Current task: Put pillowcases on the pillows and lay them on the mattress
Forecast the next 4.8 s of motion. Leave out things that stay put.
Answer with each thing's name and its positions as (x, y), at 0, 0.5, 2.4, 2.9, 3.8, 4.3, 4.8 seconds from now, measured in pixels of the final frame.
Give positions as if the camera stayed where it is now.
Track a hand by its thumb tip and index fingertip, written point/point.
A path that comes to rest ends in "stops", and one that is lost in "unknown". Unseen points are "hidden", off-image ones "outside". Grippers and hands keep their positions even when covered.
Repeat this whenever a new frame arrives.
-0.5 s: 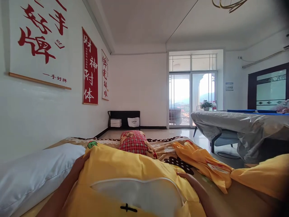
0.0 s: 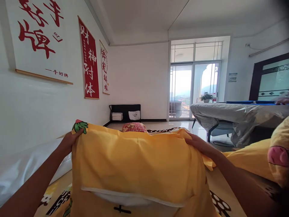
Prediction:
pillow in yellow zippered pillowcase: (138, 184) (150, 186) (142, 158) (143, 156) (147, 166) (146, 156) (145, 167)
right hand: (183, 137)/(181, 136) (208, 125)/(209, 123) (173, 141)/(177, 147) (181, 158)/(184, 168) (177, 160)/(176, 157) (185, 154)/(178, 149) (175, 161)/(173, 156)

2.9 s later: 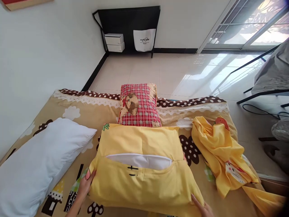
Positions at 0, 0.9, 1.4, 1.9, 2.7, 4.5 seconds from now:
pillow in yellow zippered pillowcase: (142, 166) (144, 189) (143, 206) (141, 200) (140, 195) (141, 192)
left hand: (96, 171)/(98, 174) (99, 186)/(105, 169) (77, 214)/(90, 185) (96, 196)/(102, 177) (96, 194)/(97, 183) (90, 198)/(92, 202)
right hand: (193, 194)/(189, 197) (185, 192)/(185, 178) outside/(197, 190) (182, 197)/(182, 179) (190, 202)/(189, 196) (191, 204)/(191, 204)

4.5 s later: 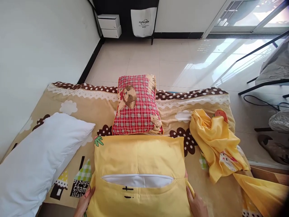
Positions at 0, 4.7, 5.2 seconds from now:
pillow in yellow zippered pillowcase: (139, 179) (139, 159) (138, 175)
right hand: (185, 188)/(184, 188) (186, 184)/(186, 175) (170, 187)/(164, 182)

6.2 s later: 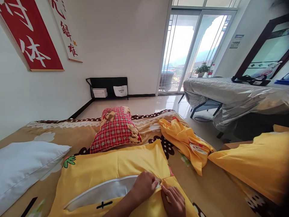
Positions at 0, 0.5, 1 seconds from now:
left hand: (156, 182)/(156, 187) (161, 185)/(164, 185) (172, 183)/(163, 186)
right hand: (162, 189)/(158, 189) (166, 193)/(163, 194) (167, 192)/(163, 192)

